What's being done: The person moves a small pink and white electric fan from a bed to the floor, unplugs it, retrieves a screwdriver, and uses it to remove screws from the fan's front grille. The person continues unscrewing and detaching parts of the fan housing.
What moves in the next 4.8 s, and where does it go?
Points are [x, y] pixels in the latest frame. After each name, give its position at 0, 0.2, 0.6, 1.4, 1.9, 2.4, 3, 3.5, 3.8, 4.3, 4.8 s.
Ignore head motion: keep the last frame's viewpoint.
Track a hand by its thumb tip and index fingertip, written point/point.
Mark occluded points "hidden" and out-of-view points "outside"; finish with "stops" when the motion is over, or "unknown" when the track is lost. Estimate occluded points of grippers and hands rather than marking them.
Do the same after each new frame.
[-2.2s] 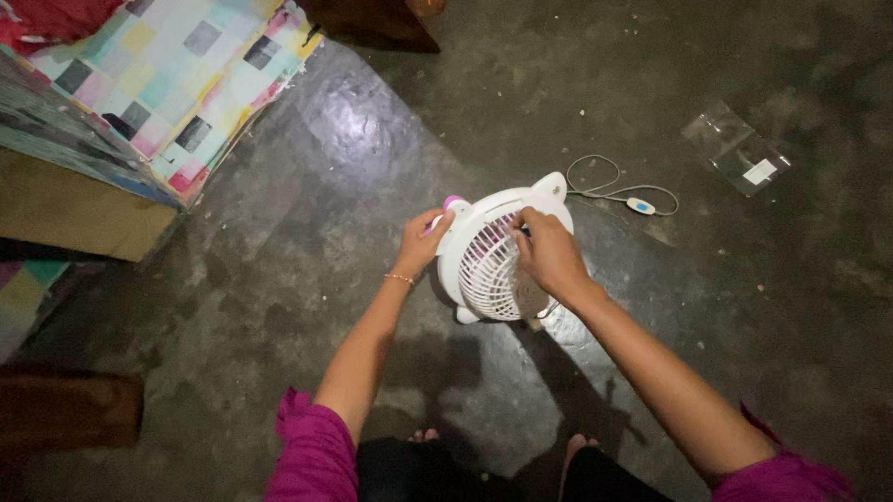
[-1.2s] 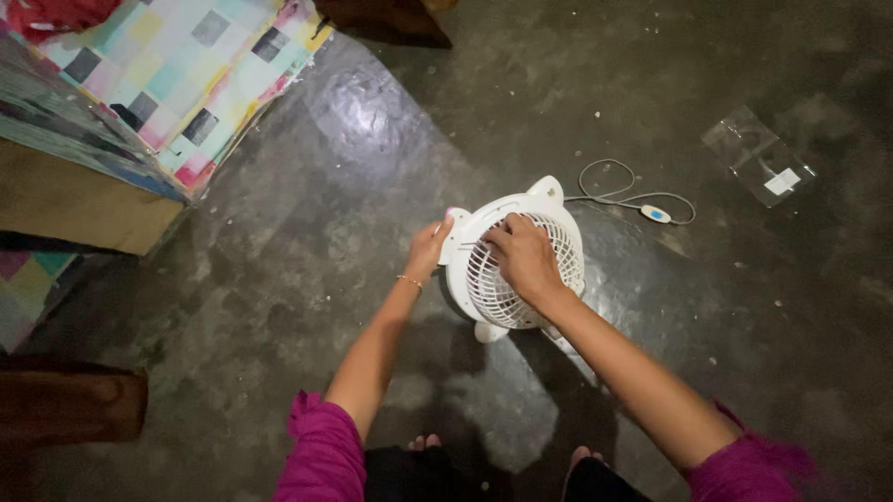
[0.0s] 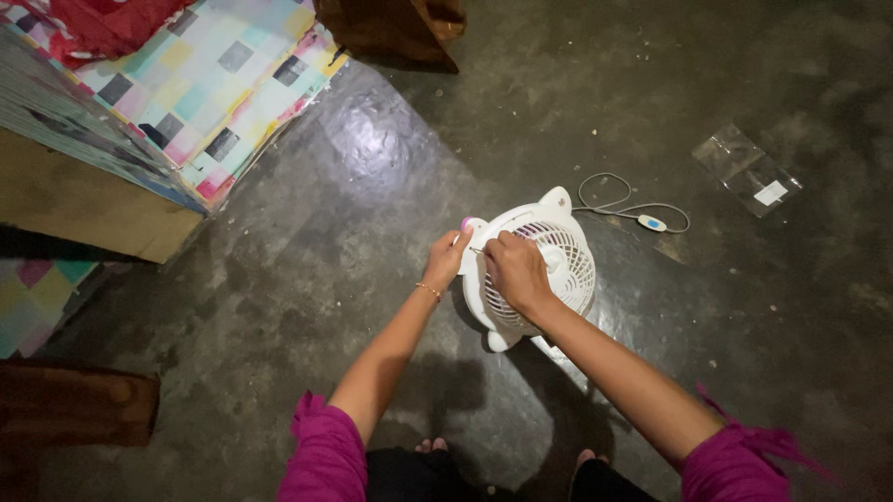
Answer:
pink and white electric fan: [529, 271] [531, 271] [534, 271] [541, 267] [545, 270] stops
small screwdriver: [481, 251] [485, 250] [489, 245] [499, 234] [512, 248] stops
pink plastic bow: [466, 224] [468, 223] [469, 222] [478, 215] [484, 223] [488, 222] stops
left hand: [469, 231]/[472, 240] [470, 230]/[474, 238] [474, 231]/[475, 237] [486, 241]/[488, 222] [498, 253]/[497, 244] [506, 253]/[500, 246] [509, 257]/[504, 229] [507, 256]/[505, 230] [507, 257]/[507, 231] [508, 257]/[503, 240] [507, 258]/[505, 246]
right hand: [487, 258]/[489, 253] [491, 255]/[494, 251] [502, 256]/[498, 244] [505, 239]/[507, 232] [498, 254]/[517, 247] [525, 250]/[525, 261] [526, 252]/[532, 252] [535, 268]/[531, 259] [531, 263]/[530, 259] [530, 265]/[529, 257] [527, 263]/[523, 252]

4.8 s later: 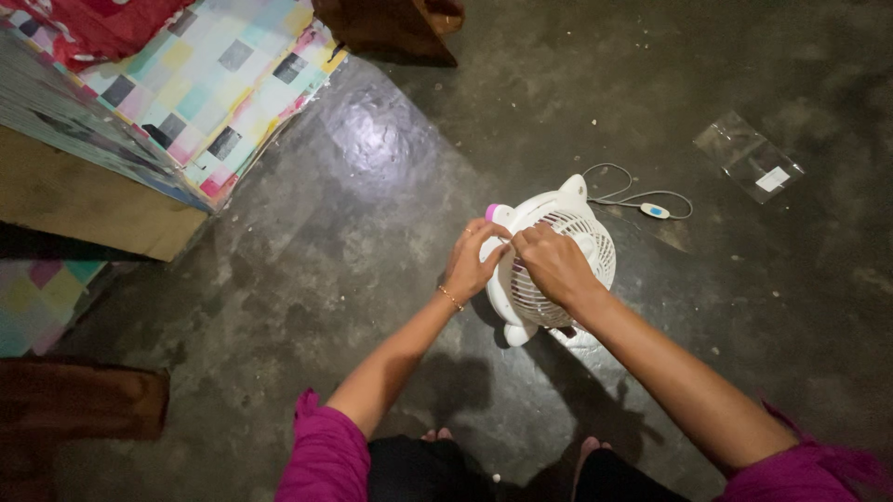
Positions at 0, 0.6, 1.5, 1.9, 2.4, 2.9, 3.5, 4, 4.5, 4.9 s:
left hand: [507, 248]/[505, 236] [511, 243]/[510, 239] [502, 252]/[506, 219] [499, 251]/[506, 224] [500, 244]/[498, 239] [506, 243]/[502, 241] [496, 249]/[491, 198] [496, 249]/[503, 222] [499, 245]/[504, 233] [506, 244]/[505, 237]

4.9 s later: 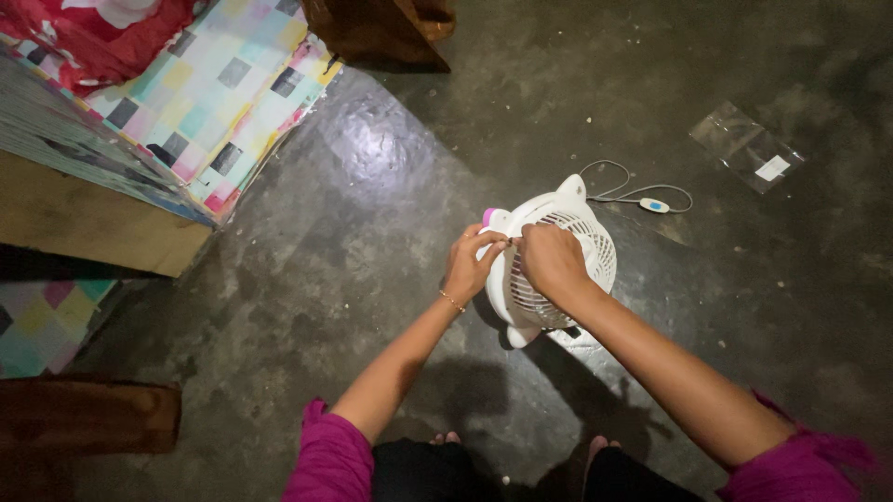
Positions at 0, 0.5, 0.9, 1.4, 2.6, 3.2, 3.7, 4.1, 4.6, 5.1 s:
right hand: [518, 241]/[529, 249] [529, 251]/[521, 244] [528, 255]/[516, 241] [527, 252]/[522, 247] [520, 258]/[505, 237] [518, 241]/[529, 242] [531, 251]/[527, 245] [530, 259]/[516, 243] [525, 242]/[538, 249] [536, 249]/[527, 242]

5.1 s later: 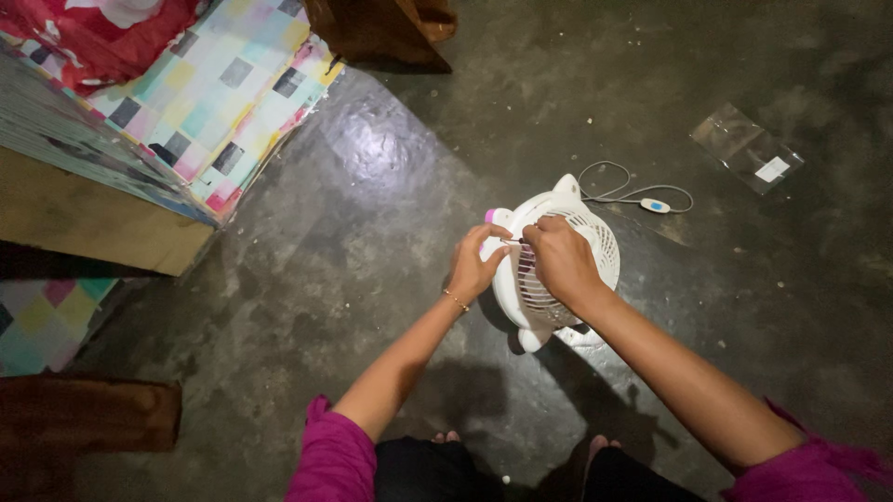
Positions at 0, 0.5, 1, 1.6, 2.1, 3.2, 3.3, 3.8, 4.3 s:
right hand: [538, 248]/[529, 242] [532, 245]/[525, 237] [534, 242]/[543, 243] [538, 246]/[531, 240] [533, 239]/[546, 243] [537, 254]/[543, 243] [537, 253]/[538, 242] [533, 237]/[552, 242] [539, 243]/[532, 235]

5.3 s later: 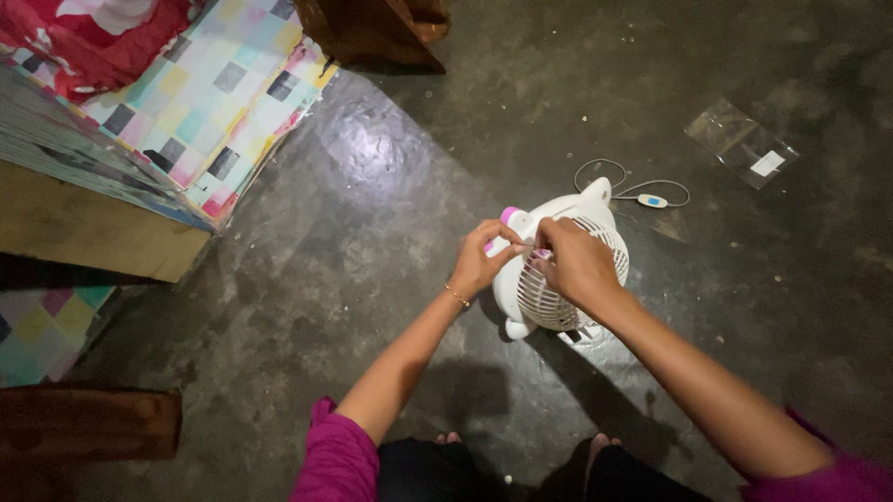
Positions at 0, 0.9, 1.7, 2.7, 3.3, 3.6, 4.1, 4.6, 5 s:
pink and white electric fan: [560, 261] [570, 262] [545, 239] [533, 242] stops
small screwdriver: [534, 250] [562, 271] [542, 281] [528, 295] [530, 297] [529, 299] [533, 305] [540, 304] [545, 306]
pink plastic bow: [505, 218] [529, 228] [514, 247] [486, 271] stops
left hand: [522, 250]/[515, 242] [531, 263]/[540, 249] [510, 277]/[527, 266] [466, 308]/[454, 300] [516, 290]/[516, 295] [516, 290]/[515, 295] [515, 295]/[516, 296] [480, 280]/[469, 253] [482, 274]/[482, 256]
right hand: [542, 264]/[547, 246] [560, 283]/[569, 263] [542, 288]/[540, 279] [529, 301]/[529, 289] [526, 299]/[534, 284] [519, 306]/[531, 286] [539, 310]/[533, 306] stops

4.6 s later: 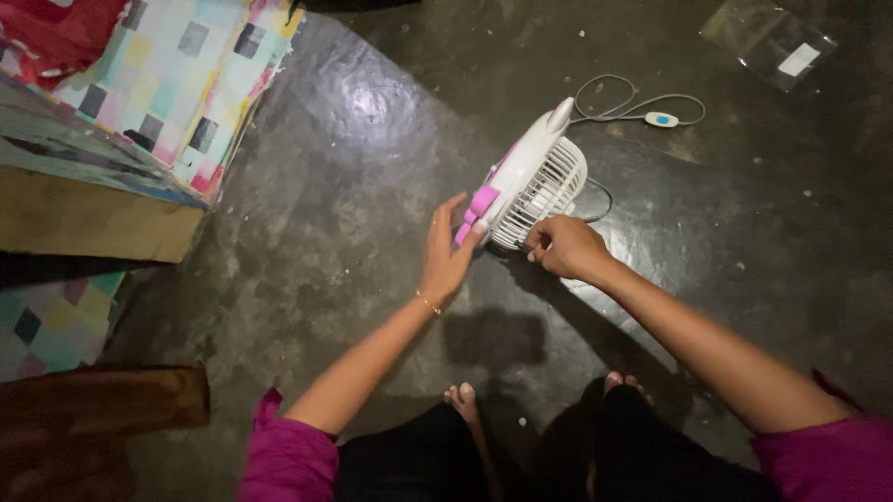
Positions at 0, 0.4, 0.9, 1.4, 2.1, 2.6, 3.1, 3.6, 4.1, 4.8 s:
pink plastic bow: [476, 213] [480, 214] [468, 202] [437, 212] [440, 210] [456, 197] [448, 199] stops
left hand: [472, 230]/[457, 202] [473, 224]/[472, 204] [462, 208]/[468, 197] [441, 213]/[438, 213] [443, 218]/[429, 209] [456, 207]/[443, 206] [444, 197]/[439, 192] [471, 224]/[474, 213] [508, 249]/[512, 249] [512, 247]/[513, 244]

